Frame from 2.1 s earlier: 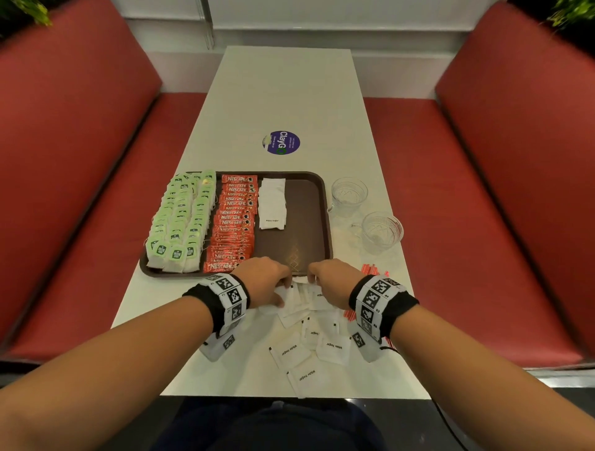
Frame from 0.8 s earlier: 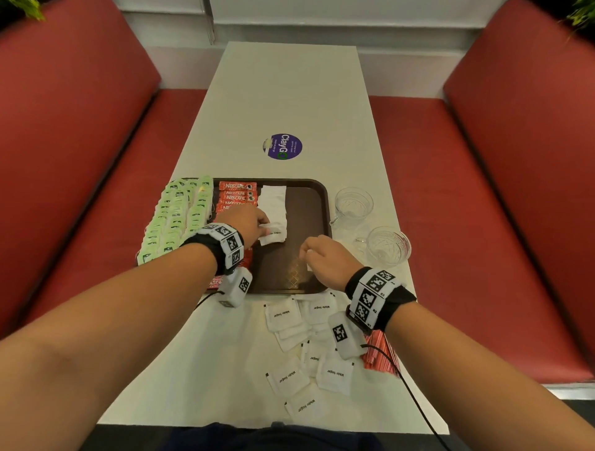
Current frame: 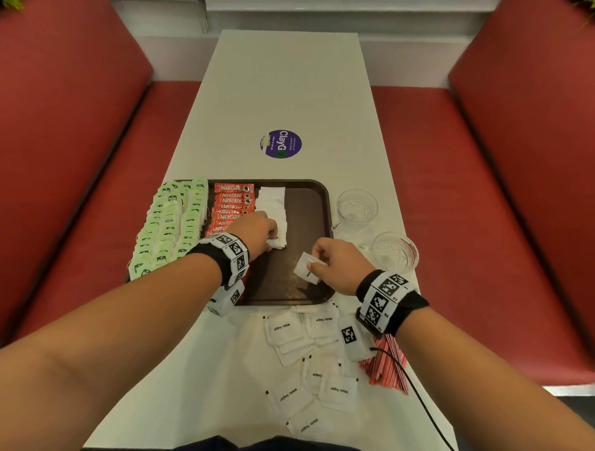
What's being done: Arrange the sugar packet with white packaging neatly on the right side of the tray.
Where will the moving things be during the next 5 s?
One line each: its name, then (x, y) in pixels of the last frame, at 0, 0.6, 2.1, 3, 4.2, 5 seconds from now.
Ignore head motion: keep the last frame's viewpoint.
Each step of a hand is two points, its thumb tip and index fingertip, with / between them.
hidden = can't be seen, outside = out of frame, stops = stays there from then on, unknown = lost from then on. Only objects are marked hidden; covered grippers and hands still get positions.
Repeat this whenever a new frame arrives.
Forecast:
white sugar packet: (309, 268) (300, 255) (269, 252) (269, 252) hidden hidden
white sugar packet: (283, 327) (283, 327) (286, 327) (280, 296) (272, 247) (275, 247)
white sugar packet: (323, 322) (323, 322) (304, 316) (299, 291) (289, 252) (294, 254)
left hand: (271, 245)/(274, 234) (297, 253)/(296, 251) (293, 333)/(287, 314) (279, 295)/(276, 289) (264, 245)/(253, 228) (280, 231)/(274, 230)
right hand: (310, 262)/(315, 262) (305, 245)/(314, 257) (314, 322)/(319, 322) (294, 291)/(302, 301) (286, 253)/(287, 254) (286, 249)/(290, 245)

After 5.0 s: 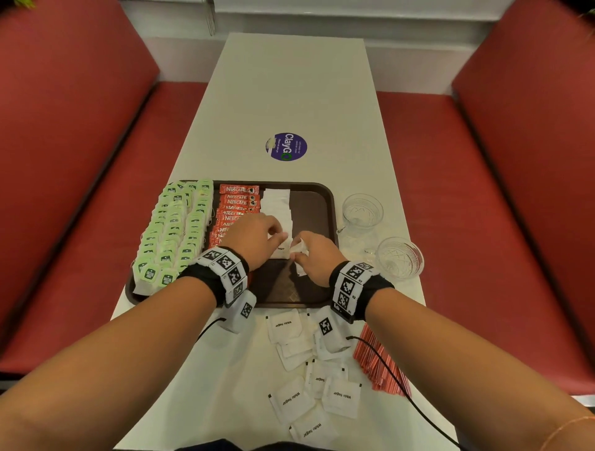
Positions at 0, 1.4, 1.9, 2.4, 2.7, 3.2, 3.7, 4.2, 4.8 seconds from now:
white sugar packet: (299, 257) (286, 260) (288, 252) (275, 263) stops
white sugar packet: (284, 325) (284, 325) (284, 325) (284, 325) (284, 325) (284, 325) (284, 325) (280, 325) (269, 287)
white sugar packet: hidden hidden hidden hidden hidden hidden hidden (322, 336) (303, 285)
left hand: (285, 233)/(279, 233) (281, 264)/(276, 255) (290, 247)/(288, 241) (266, 260)/(264, 254) (268, 255)/(260, 244) (275, 264)/(269, 251) (282, 329)/(301, 318) (277, 338)/(282, 321) (273, 286)/(274, 278)
right hand: (291, 252)/(295, 247) (294, 263)/(289, 261) (283, 268)/(291, 241) (298, 262)/(294, 258) (297, 265)/(296, 263) (298, 269)/(295, 267) (313, 340)/(312, 319) (320, 349)/(323, 330) (303, 285)/(302, 284)

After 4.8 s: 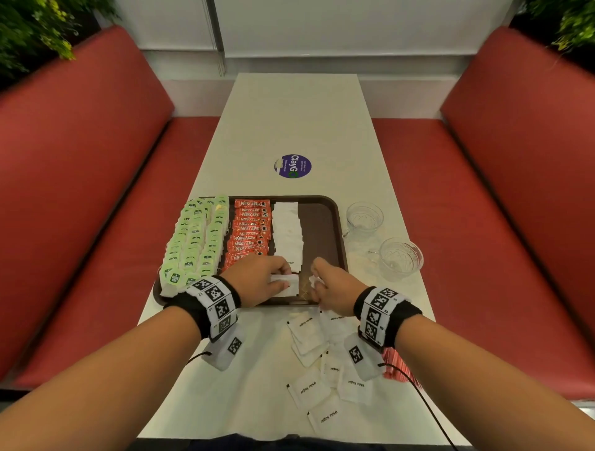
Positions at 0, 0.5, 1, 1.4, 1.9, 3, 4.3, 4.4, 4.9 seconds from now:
white sugar packet: (284, 285) (288, 265) (290, 269) (291, 265) hidden (291, 267) (291, 267) (291, 267) hidden
white sugar packet: (315, 281) (310, 261) (312, 264) (310, 264) (305, 260) (294, 251) (300, 250) (294, 256) (290, 277)
left hand: (288, 282)/(289, 276) (284, 258)/(282, 256) (289, 262)/(277, 255) (287, 270)/(280, 261) (300, 259)/(297, 253) (290, 257)/(289, 252) (301, 259)/(292, 257) (296, 255)/(288, 256) (290, 268)/(286, 264)
right hand: (315, 281)/(314, 280) (303, 263)/(301, 263) (309, 272)/(300, 260) (306, 272)/(300, 256) (298, 254)/(299, 248) (294, 254)/(301, 259) (295, 243)/(295, 248) (297, 242)/(298, 247) (314, 269)/(307, 275)

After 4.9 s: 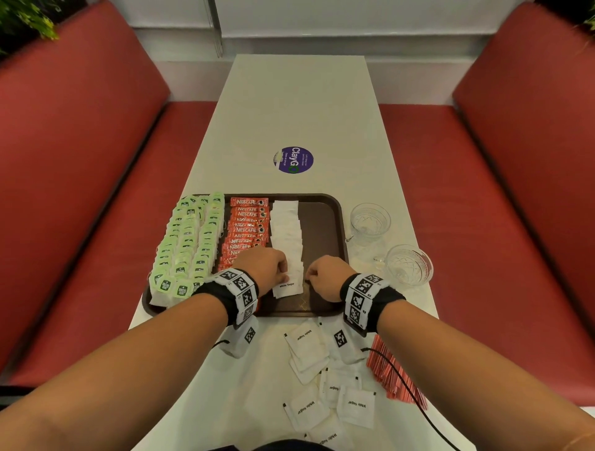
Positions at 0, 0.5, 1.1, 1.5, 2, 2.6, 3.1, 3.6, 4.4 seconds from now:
white sugar packet: (303, 337) (303, 337) (303, 337) (308, 340) (283, 325) (285, 293) (288, 289) (290, 284) hidden
white sugar packet: hidden hidden (331, 335) (330, 334) (331, 324) (315, 289) (315, 275) (310, 282) (288, 296)
left hand: (288, 276)/(284, 271) (290, 290)/(284, 278) (314, 345)/(304, 326) (310, 356)/(311, 321) (293, 333)/(289, 328) (278, 291)/(277, 287) (284, 286)/(275, 273) (293, 292)/(290, 275) (279, 288)/(274, 279)
right hand: (313, 276)/(306, 282) (314, 280)/(302, 278) (335, 338)/(339, 325) (339, 342)/(333, 322) (332, 330)/(330, 318) (303, 291)/(308, 293) (319, 276)/(318, 276) (308, 286)/(310, 282) (312, 291)/(308, 291)

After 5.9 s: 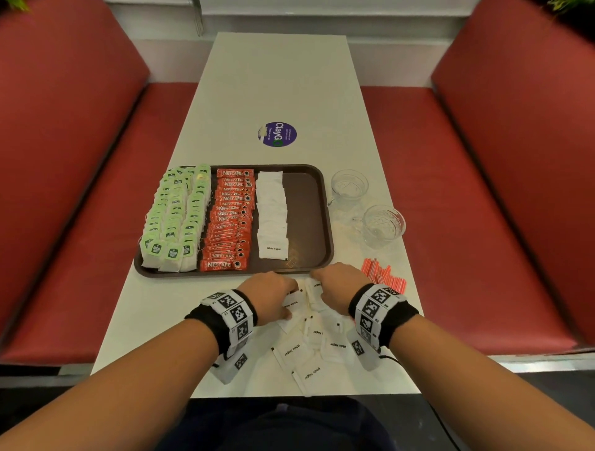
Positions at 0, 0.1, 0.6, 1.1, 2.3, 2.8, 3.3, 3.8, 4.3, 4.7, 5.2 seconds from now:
white sugar packet: (295, 302) (293, 300) (278, 277) (277, 253) (274, 255) hidden hidden hidden hidden hidden hidden
white sugar packet: (315, 287) (315, 289) (302, 278) (297, 252) (276, 241) (277, 257) (278, 252) (272, 252) (272, 252) hidden hidden
white sugar packet: hidden hidden (287, 309) (287, 309) (287, 309) (287, 309) (287, 309) (291, 307) (287, 294) (279, 268) (278, 256)
white sugar packet: hidden hidden hidden hidden (320, 290) (320, 290) (320, 290) (319, 292) (315, 290) (304, 266) (298, 241)
left hand: (292, 314)/(293, 292) (291, 310)/(292, 295) (279, 282)/(281, 276) (271, 251)/(270, 252) (276, 246)/(275, 239) (273, 264)/(268, 254) (279, 251)/(274, 244) (292, 318)/(301, 292) (288, 300)/(289, 293) (287, 272)/(288, 267) (273, 249)/(272, 247)
right hand: (327, 286)/(314, 280) (325, 287)/(313, 278) (306, 282)/(306, 276) (287, 252)/(293, 255) (290, 236)/(290, 243) (295, 250)/(294, 253) (301, 247)/(298, 243) (318, 298)/(328, 276) (317, 293)/(318, 288) (289, 274)/(292, 273) (300, 241)/(309, 244)

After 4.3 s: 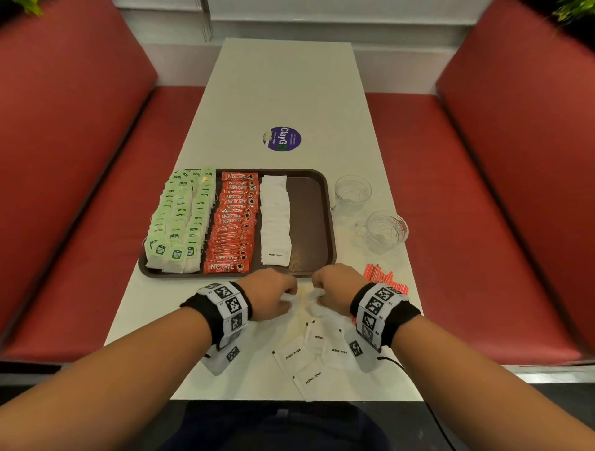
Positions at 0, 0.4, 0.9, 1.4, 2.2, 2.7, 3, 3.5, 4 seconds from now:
white sugar packet: (289, 298) (281, 272) (281, 259) (278, 259) hidden hidden hidden hidden hidden
white sugar packet: (317, 294) (306, 269) (301, 245) (296, 249) (276, 260) (276, 256) (274, 257) (271, 258) hidden
white sugar packet: hidden hidden (320, 302) (320, 302) (320, 302) (320, 302) (320, 302) (325, 302) (293, 273)
white sugar packet: hidden hidden hidden hidden hidden hidden hidden (335, 296) (314, 278)
left hand: (290, 304)/(291, 296) (290, 275)/(291, 271) (276, 252)/(275, 250) (283, 258)/(282, 248) (271, 262)/(265, 253) (275, 258)/(270, 247) (305, 280)/(303, 276) (321, 300)/(314, 292) (289, 275)/(291, 273)
right hand: (319, 297)/(320, 292) (292, 278)/(295, 276) (303, 245)/(312, 248) (302, 240)/(306, 251) (299, 258)/(294, 266) (304, 256)/(295, 257) (323, 279)/(326, 279) (333, 315)/(335, 286) (320, 285)/(323, 284)

